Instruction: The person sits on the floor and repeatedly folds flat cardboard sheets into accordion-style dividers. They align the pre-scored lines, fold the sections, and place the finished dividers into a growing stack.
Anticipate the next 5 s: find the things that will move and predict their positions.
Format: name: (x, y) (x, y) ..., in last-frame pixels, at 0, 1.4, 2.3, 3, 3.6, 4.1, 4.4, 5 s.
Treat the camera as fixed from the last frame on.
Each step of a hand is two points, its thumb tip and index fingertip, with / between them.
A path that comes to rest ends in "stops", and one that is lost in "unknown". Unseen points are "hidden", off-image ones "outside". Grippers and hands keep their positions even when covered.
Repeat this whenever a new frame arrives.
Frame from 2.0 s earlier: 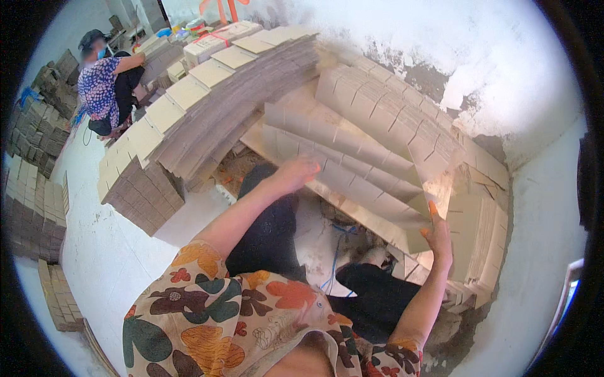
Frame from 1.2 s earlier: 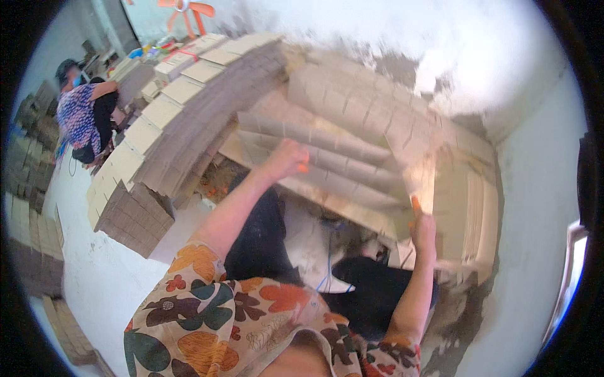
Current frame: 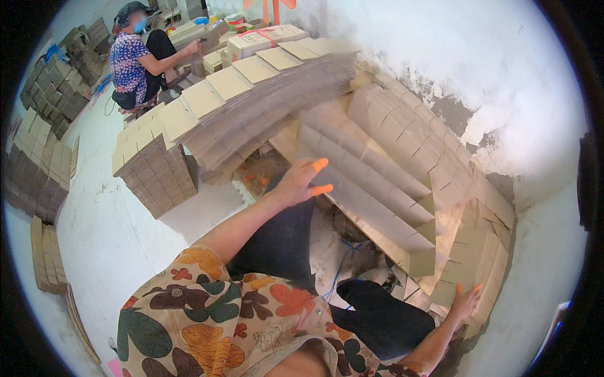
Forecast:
cardboard divider grid: (366, 187) (377, 192) (377, 190) (387, 199) (391, 202) (375, 189) stops
short slotted cardboard strip: (467, 266) (443, 222) (425, 220) (415, 228) stops
short slotted cardboard strip: hidden (473, 269) (473, 269) (473, 269) (476, 271) (430, 210) (419, 201) (405, 197)
left hand: (328, 188)/(326, 162) (399, 228)/(401, 219) (398, 226)/(400, 220) (397, 226)/(403, 214) (373, 200)/(377, 189) (372, 205)/(375, 199) stops
right hand: (459, 289)/(480, 286) (446, 236)/(464, 211) (426, 239)/(434, 206) (464, 246)/(471, 239) (475, 296)/(483, 297) (439, 234)/(458, 207) (429, 219)/(444, 192) (413, 219)/(420, 200)

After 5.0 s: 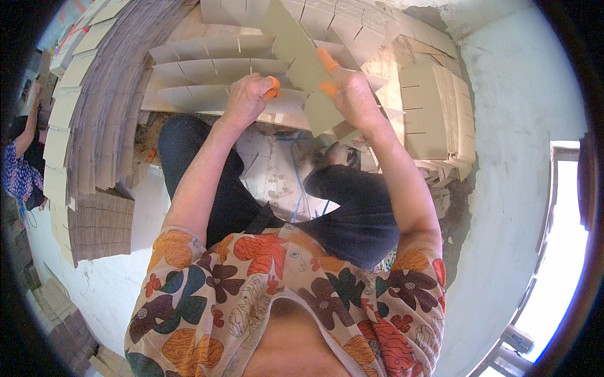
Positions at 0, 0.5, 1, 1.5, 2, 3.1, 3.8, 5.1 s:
cardboard divider grid: (264, 75) (278, 82) (288, 83) (264, 75) (255, 75) (275, 78) (281, 82) (256, 80)
short slotted cardboard strip: (302, 68) (296, 86) (296, 86) hidden hidden hidden hidden hidden
short slotted cardboard strip: (423, 111) (423, 111) (429, 111) (327, 64) (275, 58) (264, 69) (270, 85) hidden
short slotted cardboard strip: hidden hidden hidden (423, 113) (423, 113) (423, 113) (423, 113) (274, 55)
left hand: (276, 93)/(274, 86) (275, 97)/(273, 82) (248, 92)/(244, 75) (246, 93)/(245, 86) (246, 93)/(245, 87) (254, 92)/(255, 84) (249, 97)/(251, 81) (217, 96)/(214, 88)
right hand: (326, 85)/(322, 61) (386, 78)/(393, 74) (438, 127)/(450, 126) (350, 69)/(359, 33) (301, 58)/(300, 26) (273, 70)/(270, 61) (312, 97)/(308, 76) (302, 57)/(302, 18)

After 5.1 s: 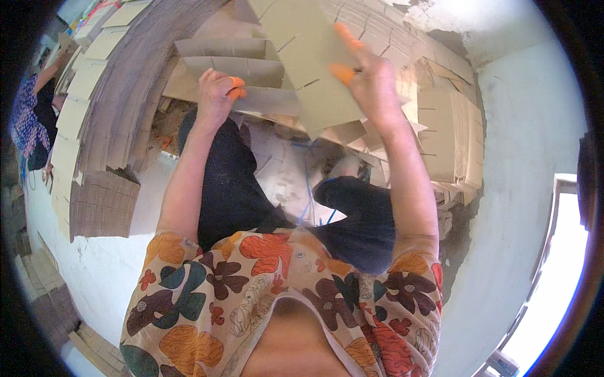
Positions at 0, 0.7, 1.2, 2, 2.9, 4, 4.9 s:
cardboard divider grid: (281, 83) (290, 92) (295, 92) (296, 86) (313, 86) (296, 93) (280, 76)
short slotted cardboard strip: (310, 61) (265, 60) (257, 61) (260, 88) (260, 88) hidden hidden
short slotted cardboard strip: (436, 134) (436, 134) (436, 134) (436, 134) (481, 113) (207, 57) hidden
left hand: (242, 93)/(240, 85) (244, 92)/(243, 85) (245, 91)/(245, 84) (245, 97)/(248, 75) (216, 93)/(205, 72) (217, 92)/(215, 85) (240, 80)/(247, 43)
right hand: (334, 66)/(340, 30) (283, 56)/(281, 38) (278, 59)/(276, 48) (344, 59)/(347, 54) (474, 131)/(484, 128) (235, 49)/(233, 36) (330, 76)/(344, 57)

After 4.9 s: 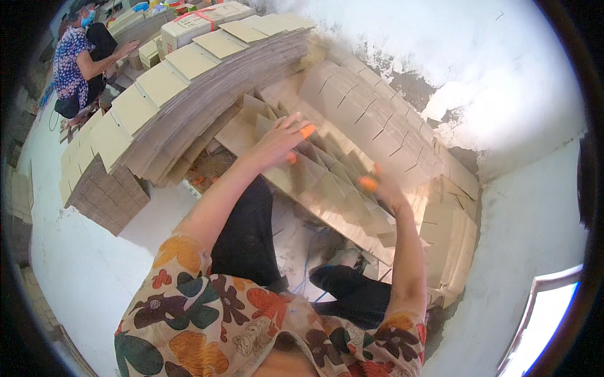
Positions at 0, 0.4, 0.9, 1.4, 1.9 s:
cardboard divider grid: (321, 165) (330, 109) (190, 58) (197, 41) (197, 41)
short slotted cardboard strip: (438, 240) (438, 240) (438, 240) (437, 247) (489, 216)
left hand: (290, 159)/(308, 129) (304, 121)/(322, 109) (173, 83)/(176, 71) (244, 107)/(236, 92) (376, 153)/(378, 139)
right hand: (362, 180)/(378, 165) (431, 195)/(436, 169) (428, 253)/(443, 246) (436, 265)/(450, 261) (461, 235)/(479, 231)

